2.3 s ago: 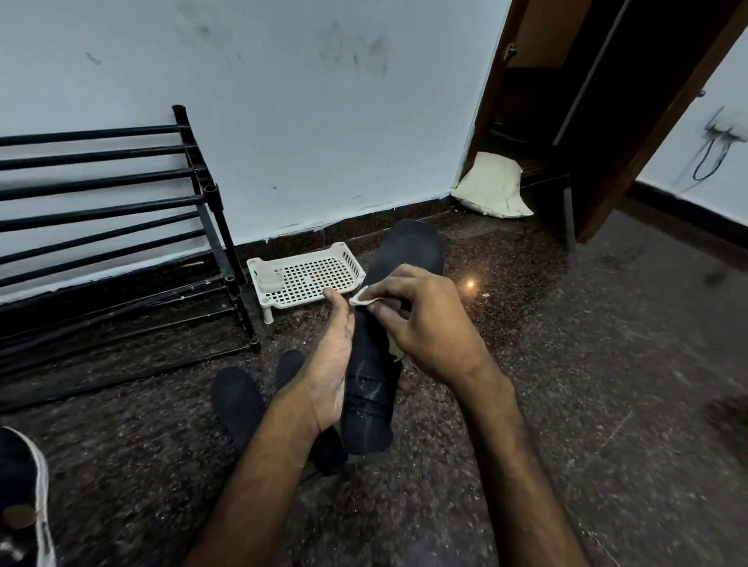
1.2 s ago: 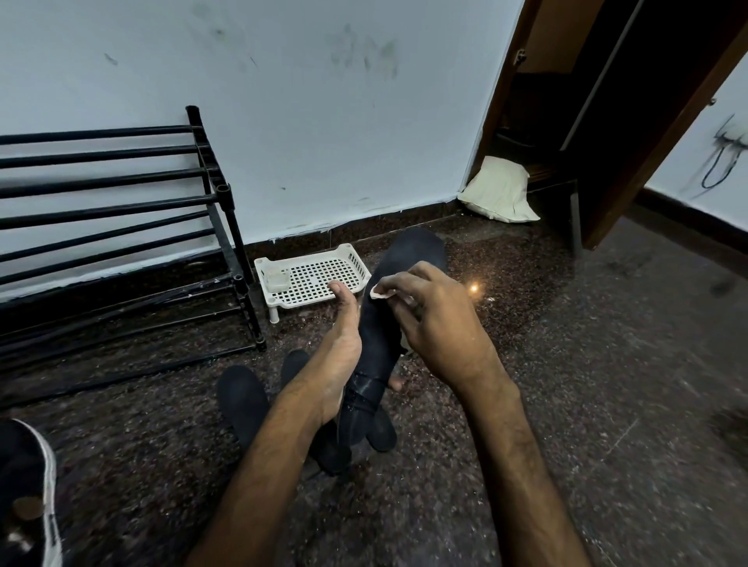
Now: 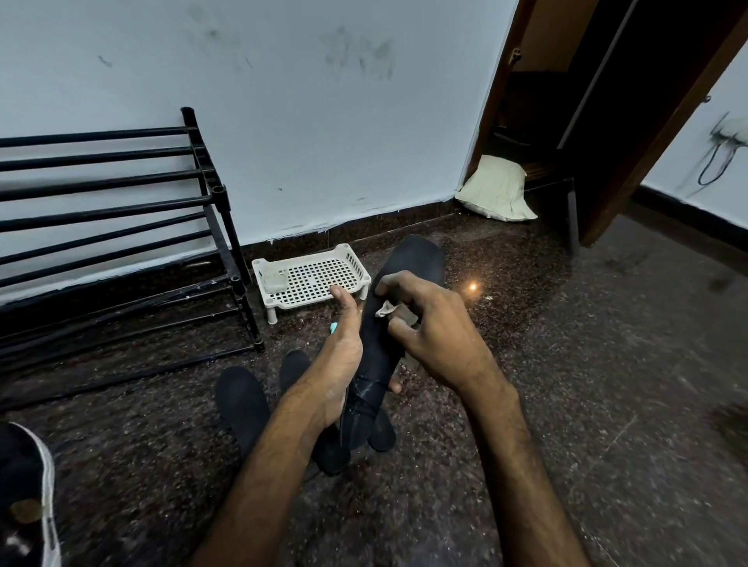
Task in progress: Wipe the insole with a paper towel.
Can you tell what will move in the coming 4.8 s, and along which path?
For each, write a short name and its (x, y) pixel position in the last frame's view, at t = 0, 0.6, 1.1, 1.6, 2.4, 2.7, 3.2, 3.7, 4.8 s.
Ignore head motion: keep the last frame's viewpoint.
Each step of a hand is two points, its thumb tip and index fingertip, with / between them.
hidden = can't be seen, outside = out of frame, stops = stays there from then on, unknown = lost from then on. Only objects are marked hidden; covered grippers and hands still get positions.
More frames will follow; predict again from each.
black insole: (378, 339) (371, 334) (370, 335) (376, 353) (309, 313) (312, 314) (300, 296) (310, 287) (300, 299)
white paper towel: (389, 310) (401, 300) (374, 347) (464, 283) (328, 323) (344, 314) (337, 301) (331, 309) (333, 322)
left hand: (345, 285)/(408, 299) (325, 280)/(393, 294) (343, 287)/(387, 307) (359, 304)/(404, 317) (272, 289)/(343, 285) (267, 286)/(359, 278) (254, 277)/(345, 258) (263, 274)/(360, 263) (256, 274)/(349, 256)
right hand: (394, 319)/(377, 297) (397, 298)/(393, 273) (378, 352)/(372, 352) (467, 283)/(468, 273) (338, 324)/(335, 315) (343, 313)/(345, 306) (345, 305)/(349, 292) (339, 313)/(341, 310) (331, 320)/(328, 307)

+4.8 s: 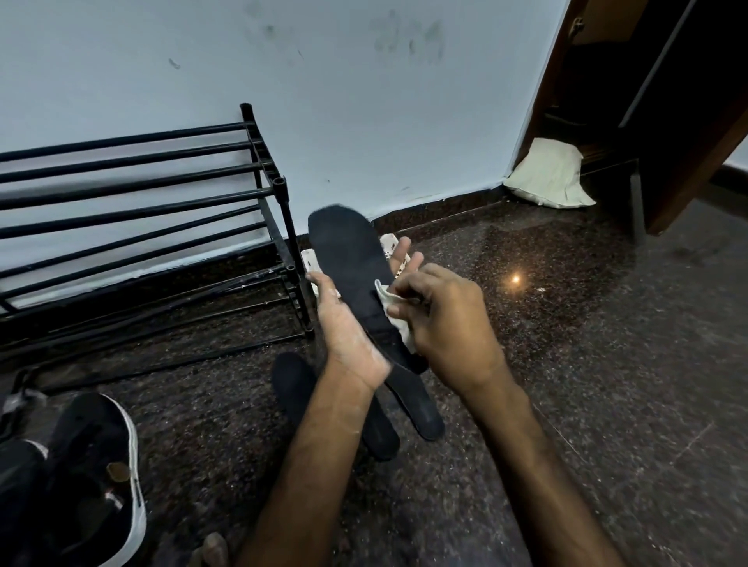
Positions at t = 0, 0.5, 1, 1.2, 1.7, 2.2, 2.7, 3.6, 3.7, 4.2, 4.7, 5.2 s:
black insole: (361, 286) (345, 271) (327, 256) (341, 241) (333, 227) (318, 228) (320, 225) (340, 251) (343, 255) (346, 278) (366, 288) (306, 323)
white paper towel: (394, 310) (391, 316) (376, 323) (382, 296) (403, 302) (375, 310) (426, 277) (401, 371) (419, 329) (394, 382) (368, 314) (386, 376)
right hand: (393, 308)/(390, 295) (389, 314)/(391, 310) (369, 324)/(369, 317) (387, 295)/(382, 284) (403, 298)/(403, 293) (368, 308)/(372, 308) (429, 266)/(431, 251) (388, 362)/(382, 352) (416, 318)/(409, 309) (383, 377)/(373, 370) (379, 321)/(368, 313) (375, 364)/(372, 362)

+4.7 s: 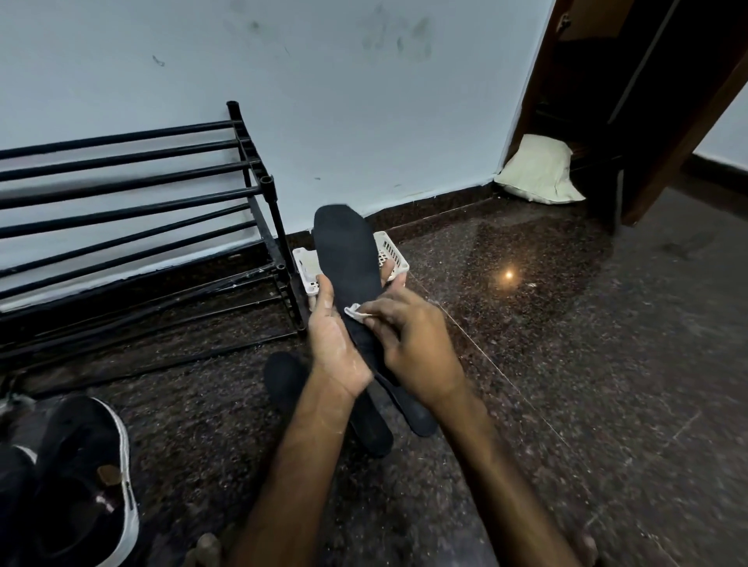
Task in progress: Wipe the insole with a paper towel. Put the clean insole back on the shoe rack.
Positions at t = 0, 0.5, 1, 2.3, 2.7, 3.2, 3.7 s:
black insole: (354, 286) (296, 322) (271, 329) (234, 439) (227, 437) stops
white paper towel: (356, 312) (375, 374) (361, 434) (312, 419) (301, 402) (315, 388) (336, 368)
left hand: (327, 277)/(388, 270) (270, 310)/(314, 293) (240, 319)/(288, 299) (210, 424)/(221, 434) (302, 393)/(309, 394) (296, 378)/(306, 377) (313, 341)/(318, 344)
right hand: (367, 318)/(357, 311) (365, 362)/(362, 360) (349, 423)/(342, 419) (304, 404)/(309, 405) (313, 397)/(304, 384) (333, 383)/(336, 369) (347, 366)/(336, 358)

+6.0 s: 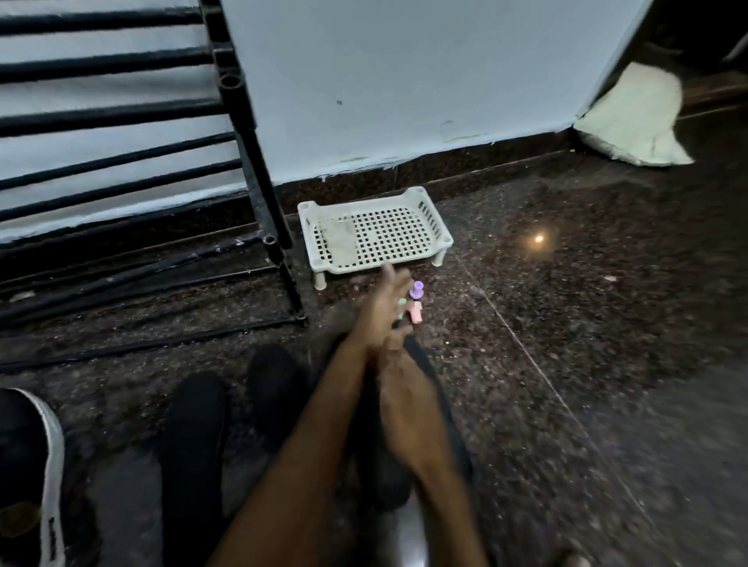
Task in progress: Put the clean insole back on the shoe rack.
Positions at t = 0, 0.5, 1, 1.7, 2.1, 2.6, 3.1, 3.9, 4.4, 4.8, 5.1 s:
black insole: (438, 397) (438, 397) (438, 397) (426, 406) (437, 424) (418, 403) (189, 330) (202, 202) (209, 195) stops
left hand: (387, 262)/(415, 280) (722, 465)/(654, 410) (513, 389)/(509, 409) (401, 428)/(412, 425) (400, 435)/(413, 438) (394, 399)/(392, 384) (151, 338)/(164, 328) (168, 205)/(184, 204) (179, 217)/(197, 220) (246, 325)/(261, 328) (338, 435)/(339, 444)

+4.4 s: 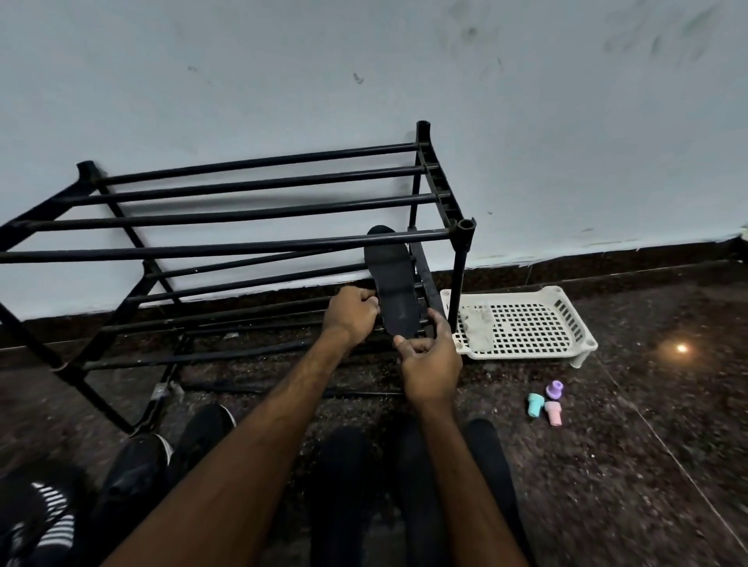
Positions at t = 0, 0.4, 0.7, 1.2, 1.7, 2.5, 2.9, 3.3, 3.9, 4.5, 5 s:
black insole: (341, 497) (341, 497) (341, 497) (341, 497) (341, 497) (341, 497) (341, 497) (341, 497) (341, 497) (418, 498) (391, 458)
black insole: (421, 491) (421, 491) (421, 491) (485, 505) (495, 443) (341, 299) (345, 290) stops
left hand: (373, 297)/(382, 301) (415, 394)/(425, 400) (478, 527)/(475, 538) (475, 541)/(484, 540) (485, 498)/(493, 494) (313, 316)/(324, 316) (326, 306)/(333, 309) (327, 310)/(332, 310) (362, 465)/(373, 474) (400, 530)/(410, 535) (365, 497)/(374, 491)
right hand: (395, 337)/(428, 309) (519, 482)/(518, 478) outside outside outside (412, 343)/(398, 361) (411, 324)/(397, 341) (414, 340)/(403, 357) (473, 484)/(465, 507) (457, 525)/(457, 545) (426, 493)/(417, 505)

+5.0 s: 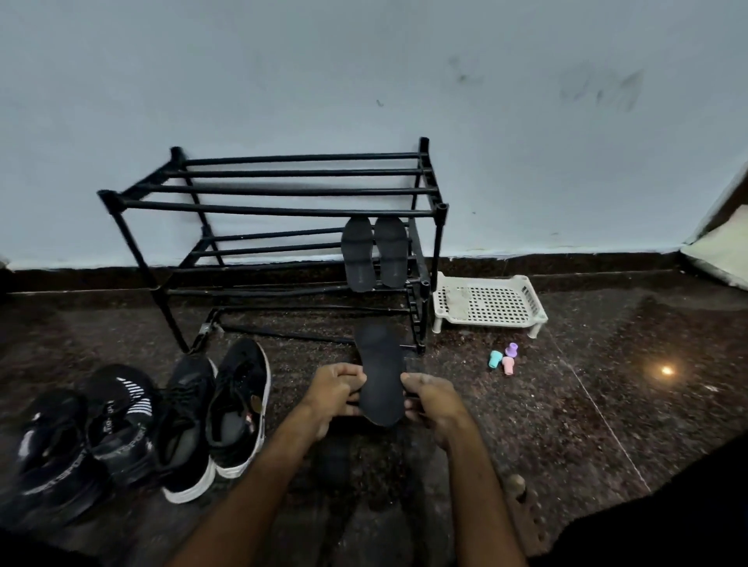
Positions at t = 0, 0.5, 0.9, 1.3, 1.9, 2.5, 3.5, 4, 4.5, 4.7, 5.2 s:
black insole: (333, 458) (333, 458) (333, 458) (333, 458) (333, 458) (341, 428) (237, 338) (264, 275) (271, 273) stops
black insole: (381, 374) (297, 293) (302, 261) stops
left hand: (363, 377)/(369, 378) (280, 305)/(285, 301) (288, 269)/(294, 266) (286, 269)/(290, 269) (276, 268)/(282, 272) (310, 438)/(312, 439) (205, 352)/(213, 341) (240, 281)/(245, 275) (250, 277)/(252, 273) (250, 276)/(251, 270) (252, 270)/(249, 267)
right hand: (403, 377)/(396, 382) (308, 336)/(309, 323) (304, 289)/(307, 280) (314, 285)/(312, 281) (316, 303)/(316, 301) (364, 426)/(364, 434) (299, 367)/(292, 371) (306, 298)/(302, 308) stops

